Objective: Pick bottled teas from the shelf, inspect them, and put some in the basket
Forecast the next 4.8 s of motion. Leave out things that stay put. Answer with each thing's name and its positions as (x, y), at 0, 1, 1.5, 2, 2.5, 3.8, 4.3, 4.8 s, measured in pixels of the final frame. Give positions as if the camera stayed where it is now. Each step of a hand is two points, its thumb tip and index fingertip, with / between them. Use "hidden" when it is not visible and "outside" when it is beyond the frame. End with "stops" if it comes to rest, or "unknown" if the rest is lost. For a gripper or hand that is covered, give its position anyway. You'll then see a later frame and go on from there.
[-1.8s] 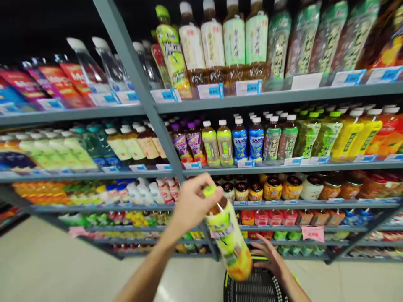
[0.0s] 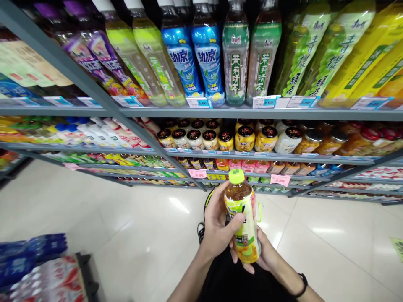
iced tea bottle with lime-green cap: (242, 218) (235, 209) (231, 199) (226, 210) (231, 216) (235, 240) (238, 237) (233, 233)
left hand: (243, 213)/(230, 182) (216, 184)/(231, 180) (192, 180)/(220, 171) (197, 185)/(219, 175) (201, 186)/(217, 176) (244, 257)/(245, 218) (245, 248)/(244, 211) (230, 225)/(232, 192)
right hand: (257, 228)/(232, 223) (248, 234)/(240, 218) (247, 236)/(255, 207) (253, 238)/(256, 224) (263, 246)/(243, 243) (255, 286)/(231, 256) (256, 285)/(232, 260) (259, 263)/(236, 244)

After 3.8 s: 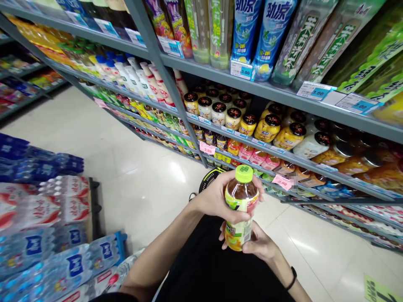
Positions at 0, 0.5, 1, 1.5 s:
iced tea bottle with lime-green cap: (240, 210) (243, 209) (240, 204) (240, 196)
left hand: (250, 224)/(262, 192) (253, 218)/(261, 186) (244, 193)/(253, 167) (228, 155)/(242, 154)
right hand: (245, 254)/(227, 223) (247, 253)/(227, 227) (254, 238)/(236, 215) (253, 229)/(268, 226)

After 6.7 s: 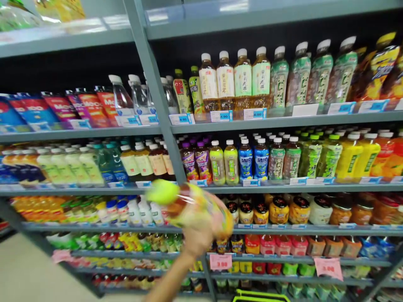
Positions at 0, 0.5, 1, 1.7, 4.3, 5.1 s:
iced tea bottle with lime-green cap: (192, 208) (181, 243) (173, 271) (170, 284) (164, 275) (165, 279)

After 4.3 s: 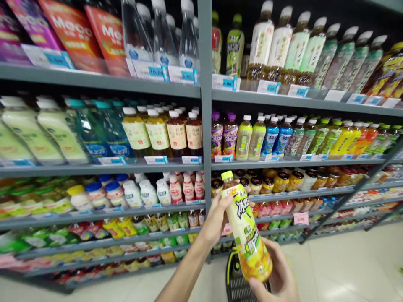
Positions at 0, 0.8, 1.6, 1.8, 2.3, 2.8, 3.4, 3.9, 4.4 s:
iced tea bottle with lime-green cap: (246, 229) (246, 232) (257, 244) (260, 244) (260, 245) (265, 258) (257, 250) (281, 254) (307, 257)
left hand: (234, 195)/(238, 181) (232, 197)/(245, 193) (240, 207)/(256, 201) (244, 210)/(257, 202) (268, 234)/(264, 214) (264, 226)/(255, 211) (257, 226)/(247, 215) (283, 234)/(275, 219) (294, 231)/(289, 210)
right hand: (249, 276)/(259, 242) (248, 283)/(266, 251) (259, 299)/(279, 266) (263, 298)/(281, 266) (255, 294)/(268, 272) outside/(259, 276) (265, 274)/(254, 279) (285, 271)/(267, 280) (324, 282)/(292, 273)

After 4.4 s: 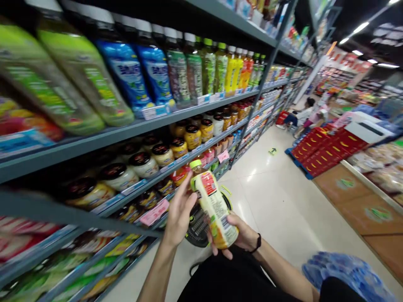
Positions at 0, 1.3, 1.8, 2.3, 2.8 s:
iced tea bottle with lime-green cap: (213, 206) (188, 247) (192, 273) (191, 257) (172, 235)
left hand: (196, 193)/(190, 172) (193, 252)/(156, 235) (203, 267)/(187, 252) (181, 240)/(167, 213) (135, 222)/(154, 211)
right hand: (226, 217)/(206, 225) (191, 229)/(183, 251) unknown

